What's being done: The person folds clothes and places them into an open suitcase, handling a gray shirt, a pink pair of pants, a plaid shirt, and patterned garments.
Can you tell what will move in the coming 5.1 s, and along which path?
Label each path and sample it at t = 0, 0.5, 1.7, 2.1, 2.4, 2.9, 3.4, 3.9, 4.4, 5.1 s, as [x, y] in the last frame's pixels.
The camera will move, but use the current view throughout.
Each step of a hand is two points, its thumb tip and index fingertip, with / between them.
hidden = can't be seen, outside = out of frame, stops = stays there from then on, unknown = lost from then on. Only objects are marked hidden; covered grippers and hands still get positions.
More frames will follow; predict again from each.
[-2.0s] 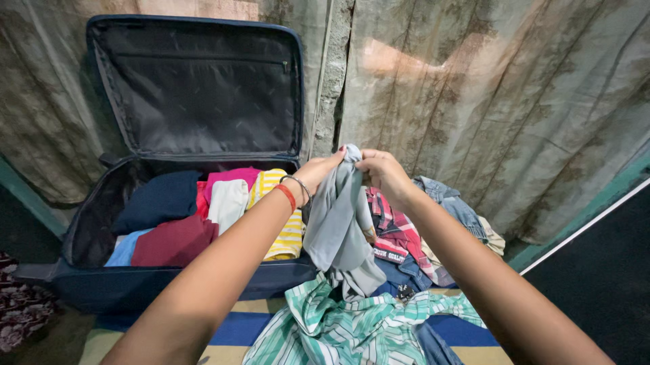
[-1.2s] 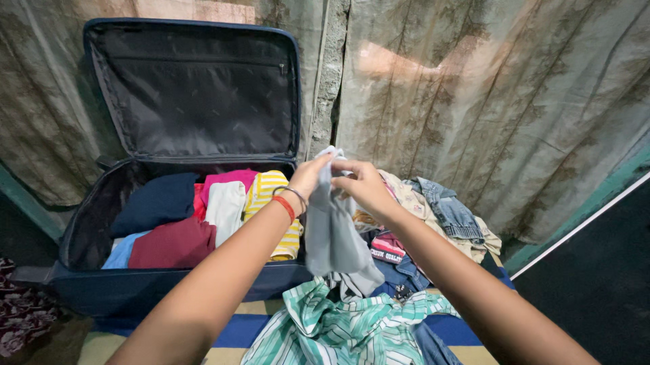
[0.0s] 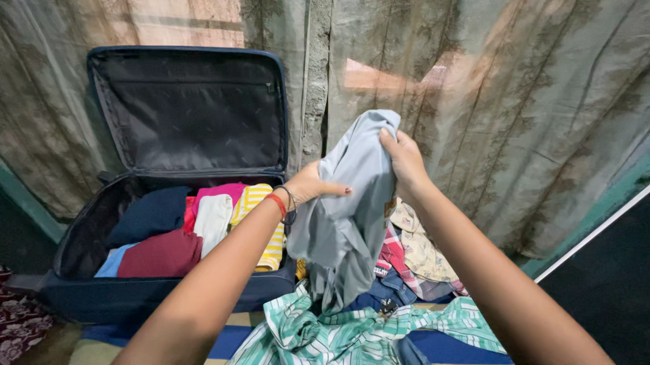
gray T-shirt: [350, 208] [358, 213] [360, 198] [356, 202] [345, 212] [327, 198] [343, 207] [335, 204] [363, 206] [352, 205]
left hand: [343, 191]/[344, 170] [330, 149]/[333, 154] [305, 135]/[313, 135] [313, 153]/[314, 156] [320, 144]/[336, 145] [289, 136]/[304, 133] [292, 137]/[325, 147] [276, 128]/[325, 129] [316, 146]/[344, 162] [352, 147]/[355, 153]
right hand: [383, 132]/[374, 133] [388, 167]/[387, 150] [420, 136]/[408, 128] [409, 134]/[408, 128] [349, 141]/[347, 132] [331, 191]/[340, 178] [336, 191]/[334, 172] [350, 175]/[339, 179] [370, 150]/[366, 146] [384, 124]/[378, 131]

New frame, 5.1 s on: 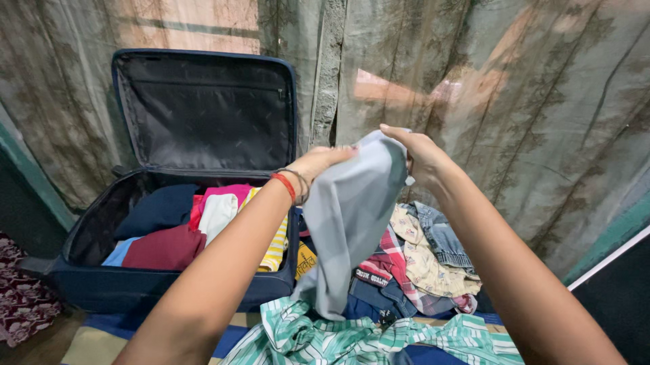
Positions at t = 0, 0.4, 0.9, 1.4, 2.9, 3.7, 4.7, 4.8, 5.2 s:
gray T-shirt: [350, 208] [347, 222] [356, 215] [350, 235] [342, 212] [341, 210] [351, 210] [351, 215] [330, 220]
left hand: [353, 151]/[357, 157] [332, 146]/[338, 152] [326, 140]/[335, 152] [312, 171]/[315, 173] [302, 148]/[311, 144] [299, 165]/[301, 159] [333, 207]/[341, 206] [332, 199]/[341, 198] [316, 167]/[325, 170]
right hand: [385, 129]/[381, 137] [371, 189]/[359, 177] [376, 146]/[372, 158] [381, 183]/[379, 182] [390, 153]/[385, 143] [377, 170]/[373, 160] [369, 153]/[366, 150] [369, 150]/[364, 151] [351, 192]/[343, 187]

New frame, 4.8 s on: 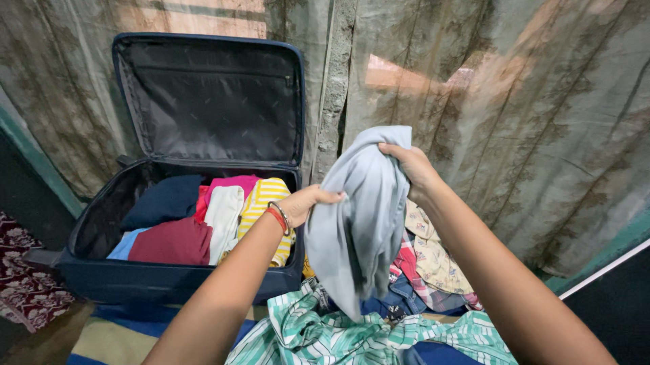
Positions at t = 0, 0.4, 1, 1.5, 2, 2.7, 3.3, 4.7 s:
gray T-shirt: [361, 213] [338, 218] [352, 221] [350, 216] [345, 204] [291, 196] [259, 233] [260, 235]
left hand: [341, 196]/[349, 194] [324, 162]/[333, 164] [328, 205]/[333, 195] [313, 177]/[313, 173] [295, 154]/[305, 153] [250, 184]/[244, 160] [225, 216]/[218, 202] [256, 247]/[254, 200]
right hand: [381, 145]/[375, 145] [361, 189]/[352, 183] [375, 191]/[370, 182] [390, 196]/[407, 194] [403, 161]/[393, 160] [330, 182]/[331, 164] [288, 222]/[296, 219] [261, 234]/[286, 203]

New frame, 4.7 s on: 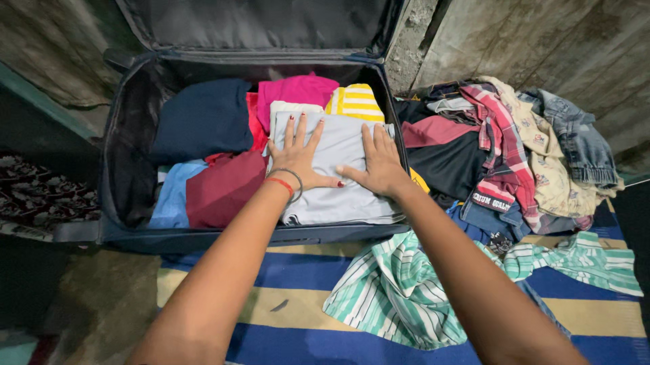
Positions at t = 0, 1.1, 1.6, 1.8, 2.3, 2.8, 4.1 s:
gray T-shirt: [333, 169] [334, 183] stops
pink pants: [437, 131] [437, 131] [449, 137] [434, 138] [433, 140] [491, 124] [496, 129]
left hand: [338, 190]/[321, 121] [373, 153]/[356, 114] [446, 148]/[438, 127] [438, 154]/[429, 134] [449, 159]/[440, 139] [492, 135]/[495, 127] [467, 137]/[474, 118]
right hand: [339, 171]/[367, 123] [385, 197]/[383, 166] [463, 163]/[463, 143] [465, 157]/[467, 127] [462, 152]/[466, 149] [520, 111]/[518, 125] [566, 77]/[546, 64]

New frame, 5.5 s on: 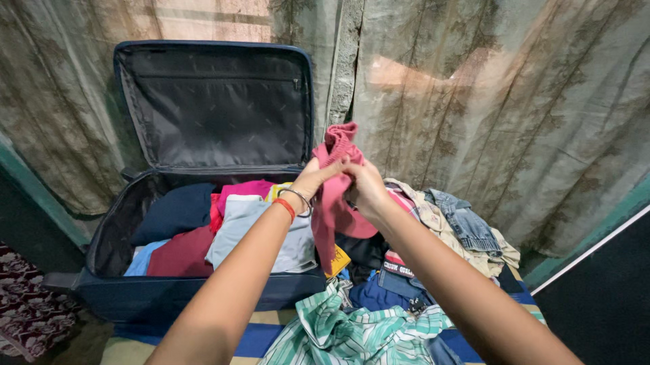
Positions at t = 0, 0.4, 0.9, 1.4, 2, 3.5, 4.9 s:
pink pants: [335, 198] [331, 201] [348, 204] [343, 207] [375, 207] [371, 204] [360, 219]
left hand: [341, 161]/[345, 154] [315, 172]/[321, 166] [314, 155]/[313, 151] [324, 156]/[339, 162] [366, 195]/[363, 181] [338, 178]/[342, 172] [357, 149]/[368, 154]
right hand: [341, 163]/[341, 156] [352, 164]/[355, 147] [362, 201]/[364, 188] [371, 170]/[369, 175] [391, 151]/[385, 151] [408, 138]/[404, 132] [370, 148]/[370, 152]

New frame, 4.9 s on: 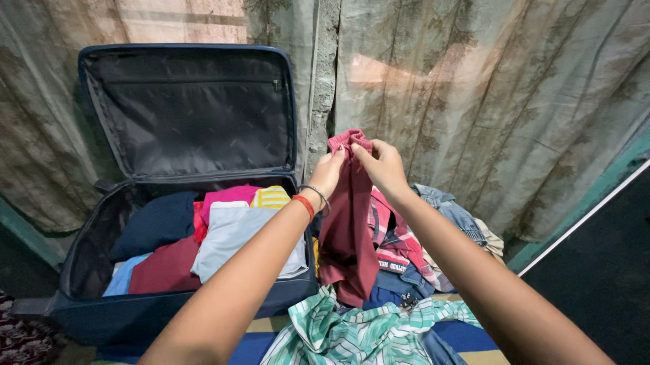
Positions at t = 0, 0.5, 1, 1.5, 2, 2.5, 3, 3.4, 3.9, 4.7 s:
pink pants: [348, 218] [343, 188] [364, 189] [341, 191] [345, 185] [326, 196] [339, 215] [347, 220] [332, 213] [336, 215]
left hand: [342, 148]/[353, 153] [313, 135]/[330, 138] [347, 190]/[353, 191] [319, 148]/[337, 156] [317, 137]/[335, 138] [275, 139]/[315, 139] [318, 153]/[325, 156] [323, 173]/[333, 182] [325, 172]/[330, 170] [306, 157]/[328, 163]
right hand: [355, 146]/[355, 151] [361, 153]/[376, 137] [368, 126]/[363, 124] [363, 154]/[371, 155] [356, 161]/[359, 155] [359, 157]/[359, 176] [372, 156]/[345, 173] [360, 167]/[357, 168] [361, 171]/[356, 171] [364, 175]/[370, 170]

